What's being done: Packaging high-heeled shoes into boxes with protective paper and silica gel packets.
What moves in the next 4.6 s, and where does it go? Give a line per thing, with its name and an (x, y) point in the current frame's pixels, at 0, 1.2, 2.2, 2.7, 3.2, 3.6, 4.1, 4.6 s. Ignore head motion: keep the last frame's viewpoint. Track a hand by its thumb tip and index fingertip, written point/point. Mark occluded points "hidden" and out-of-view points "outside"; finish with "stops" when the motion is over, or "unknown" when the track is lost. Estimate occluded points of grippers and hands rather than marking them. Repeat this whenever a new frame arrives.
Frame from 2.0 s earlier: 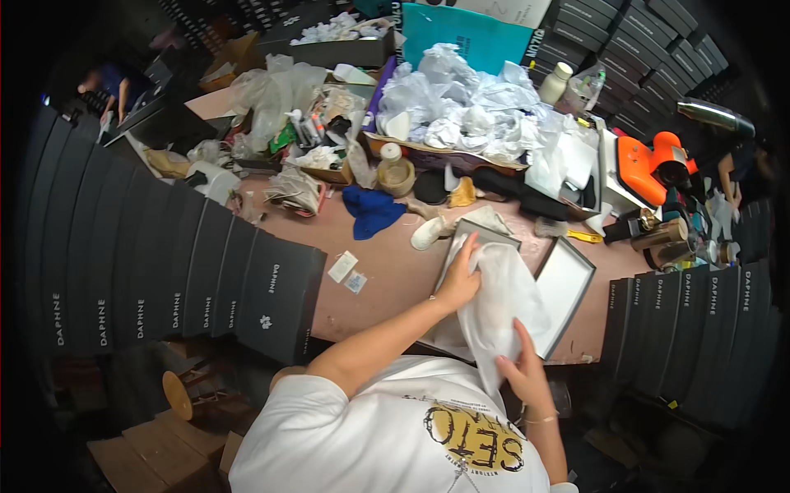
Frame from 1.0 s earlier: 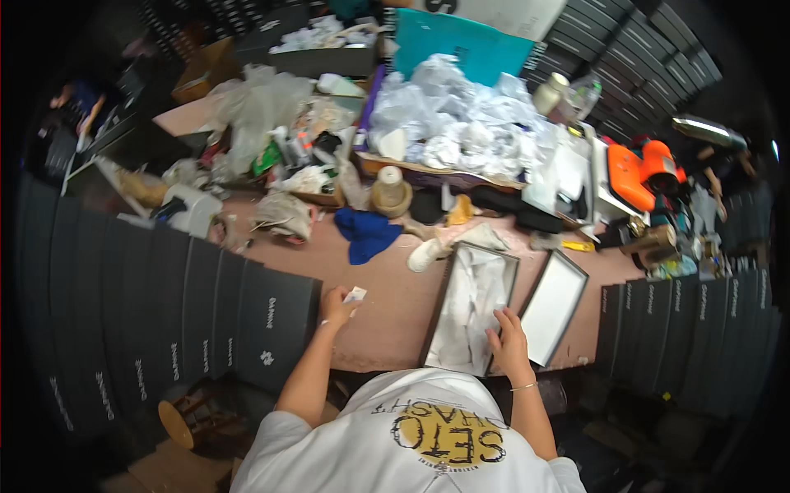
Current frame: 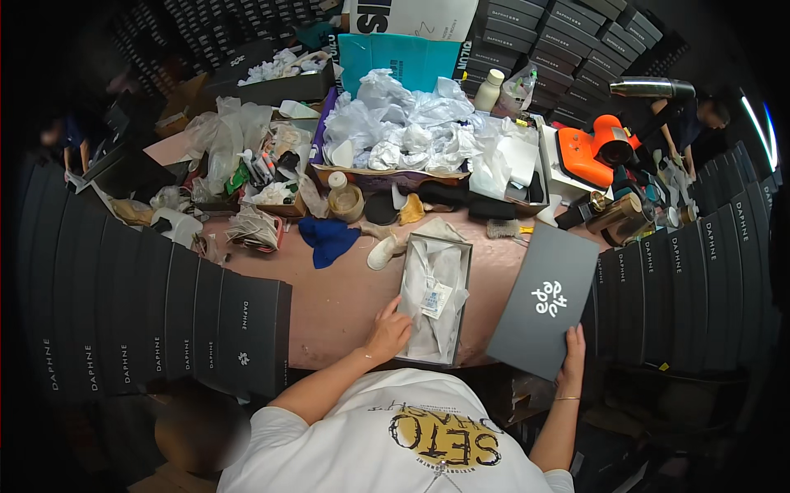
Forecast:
narrow grey shoebox base: (433, 301) (456, 404) outside (488, 452) (442, 396) (430, 395) (426, 389) (329, 361)
grey shoebox lid with white logo: (544, 299) (487, 362) (482, 477) (510, 443) (454, 364) (428, 354) (411, 354) (313, 338)
left hand: (406, 328)/(409, 307) (450, 355)/(454, 366) (473, 479)/(462, 480) (488, 446)/(485, 407) (433, 320)/(438, 328) (377, 370)/(393, 347) (379, 381)/(378, 361) (314, 384)/(262, 355)
right hand: (564, 324)/(560, 316) (522, 405)/(499, 384) outside/(470, 492) (489, 491)/(492, 471) (484, 422)/(474, 396) (468, 410)/(476, 365) (456, 386)/(450, 350) (344, 346)/(345, 317)

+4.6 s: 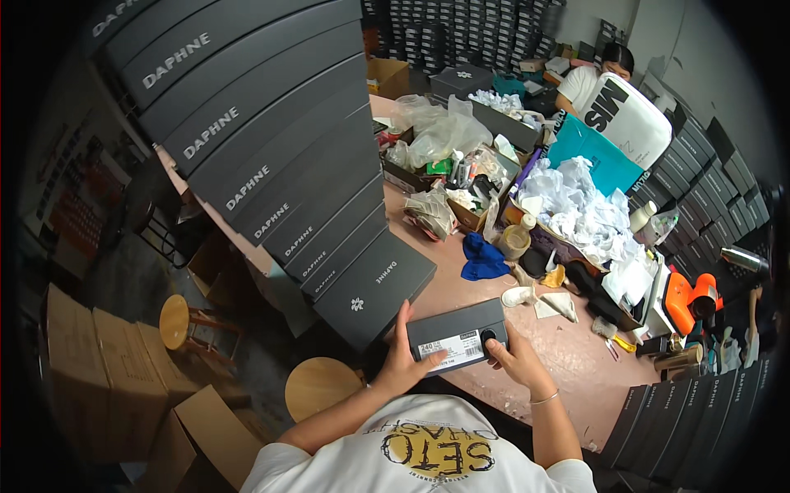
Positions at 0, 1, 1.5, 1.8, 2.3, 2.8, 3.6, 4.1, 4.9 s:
narrow grey shoebox base: (458, 345) (449, 318) stops
grey shoebox lid with white logo: (454, 320) (442, 293) stops
left hand: (444, 354)/(410, 306) (415, 221)/(421, 193) (410, 224)/(416, 215) (414, 216)/(422, 202) (409, 223)/(419, 211) (411, 223)/(419, 211) (400, 215)/(400, 203) (399, 217)/(400, 206) (400, 222)/(401, 207)
right hand: (490, 337)/(492, 319) (445, 236)/(448, 232) (449, 234)/(452, 228) (441, 223)/(441, 215) (439, 234)/(435, 225) (443, 235)/(446, 227) (432, 250)/(437, 228) (429, 250)/(440, 232) (432, 245)/(436, 226)

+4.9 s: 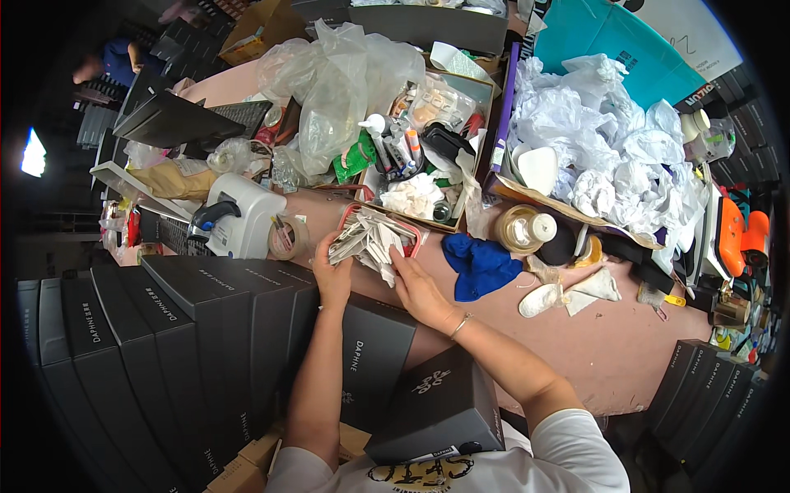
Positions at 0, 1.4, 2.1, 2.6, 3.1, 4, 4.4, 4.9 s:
grey shoebox lid with white logo: (431, 393) (431, 393) (431, 393) (431, 393) (431, 393) (431, 393) (451, 401) (449, 405)
small red stamp: hidden hidden (436, 261) (469, 312) (506, 313) (454, 487) (462, 469) (442, 461)
left hand: (346, 254)/(338, 232) (360, 251)/(352, 232) (363, 251)/(368, 233) (382, 262)/(358, 208) (372, 324)/(378, 308) outside/(432, 480) (415, 459)/(400, 450) (415, 451)/(397, 443)
right hand: (401, 279)/(396, 249) (411, 241)/(414, 239) (441, 260)/(448, 253) (475, 317)/(481, 305) (510, 321)/(510, 310) (453, 492)/(446, 480) (459, 471)/(455, 466) (439, 463)/(436, 459)

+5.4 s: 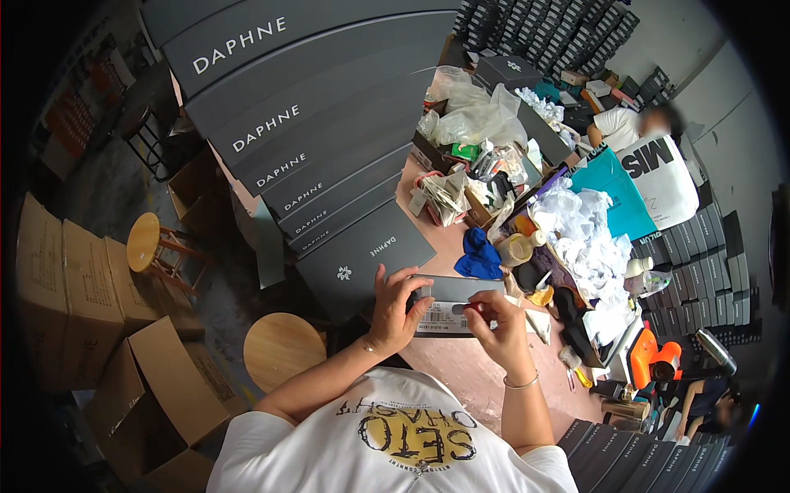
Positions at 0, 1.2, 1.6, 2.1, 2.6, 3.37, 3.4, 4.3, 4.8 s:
narrow grey shoebox base: (454, 316) (457, 320) (457, 320) (453, 319) (466, 321) outside outside outside hidden
grey shoebox lid with white logo: (459, 288) (459, 293) (459, 293) (456, 292) (475, 298) (264, 492) outside outside hidden
small red stamp: (474, 308) (456, 366) (450, 375) (478, 206) hidden hidden hidden hidden hidden
left hand: (431, 299)/(426, 281) (422, 365)/(437, 365) (435, 372)/(426, 380) (431, 347)/(425, 279) (443, 346)/(439, 284) outside outside outside outside
right hand: (470, 312)/(475, 302) (456, 375)/(458, 362) (451, 382)/(450, 372) (473, 206)/(475, 203) (457, 191)/(455, 184) (275, 432)/(280, 439) (269, 443)/(275, 449) outside unknown

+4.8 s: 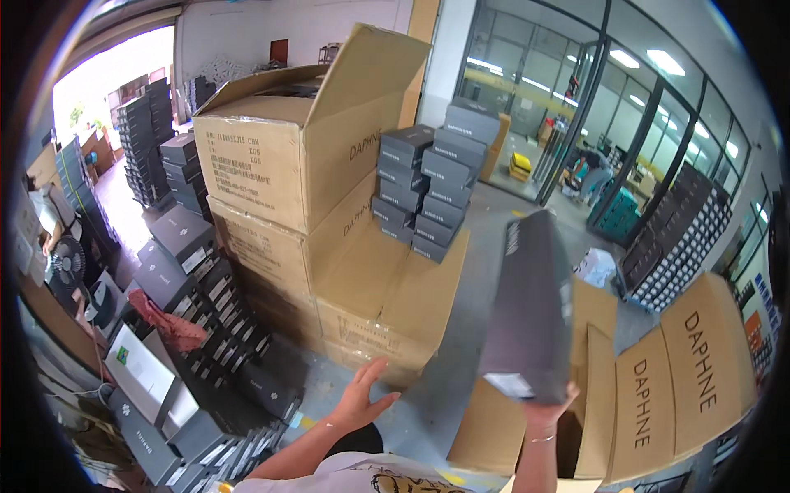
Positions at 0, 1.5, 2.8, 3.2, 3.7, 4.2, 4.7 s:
narrow grey shoebox base: (518, 314) (455, 120) (419, 331) (441, 211) (416, 96) hidden hidden
grey shoebox lid with white logo: (553, 302) (463, 92) (411, 313) (410, 207) (406, 79) hidden hidden
left hand: (397, 398)/(386, 360) (374, 207)/(371, 180) (359, 308)/(365, 314) (372, 239)/(389, 235) (388, 105)/(381, 115) (420, 348)/(418, 353) (441, 437)/(439, 435)
right hand: (576, 384)/(557, 361) (489, 111)/(485, 118) (492, 286)/(469, 291) (498, 299)/(482, 298) (500, 355)/(490, 350) (456, 375)/(449, 371) outside

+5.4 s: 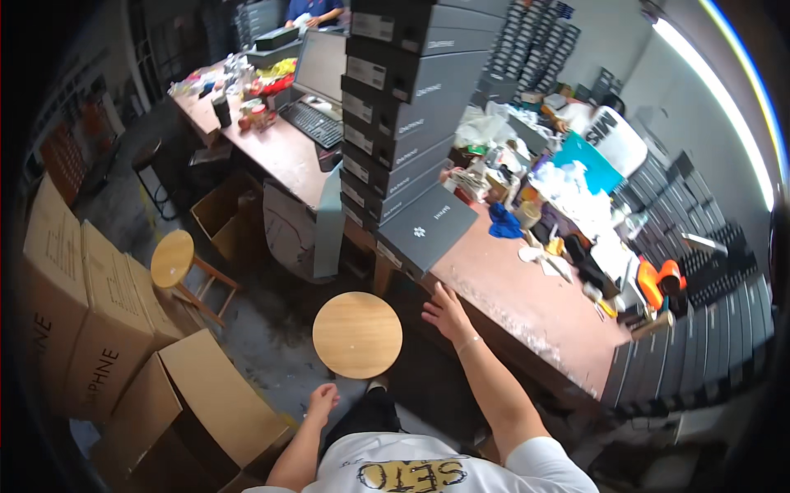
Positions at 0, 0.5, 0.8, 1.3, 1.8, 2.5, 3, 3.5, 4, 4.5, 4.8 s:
grey Daphne shoebox base: (420, 242) (425, 254) (514, 307) (543, 302) (537, 305) (536, 288) stops
grey Daphne shoebox lid: (428, 227) (438, 234) (528, 287) (561, 281) (491, 261) (484, 241) stops
white ribbed foam sheet: hidden hidden hidden hidden (536, 305) (530, 260) (497, 258) (492, 262) (507, 254) (518, 247) (518, 247)
white product tags: hidden hidden hidden hidden hidden (545, 264) (536, 271) (501, 274) (516, 274) (518, 280) hidden
shoe wrapped in white bag: hidden hidden hidden hidden hidden (526, 285) (526, 285) (522, 286) (564, 276) (574, 294) (593, 305)
left hand: (336, 387)/(336, 386) (347, 295)/(348, 297) (476, 296)/(474, 299) (517, 293)/(510, 298) (475, 277)/(473, 254) (525, 343)/(536, 336) (512, 268)/(507, 270) (498, 274)/(497, 269) (510, 289)/(512, 268) (515, 289)/(516, 289) (516, 290)/(517, 278)
right hand: (439, 286)/(442, 287) (445, 279)/(438, 281) (528, 344)/(521, 336) (563, 321)/(551, 327) (536, 340)/(557, 328) (507, 278)/(508, 270) (521, 292)/(530, 275) (509, 313)/(517, 307) (551, 296)/(553, 292) (563, 312)/(566, 303) (532, 305)/(536, 298)

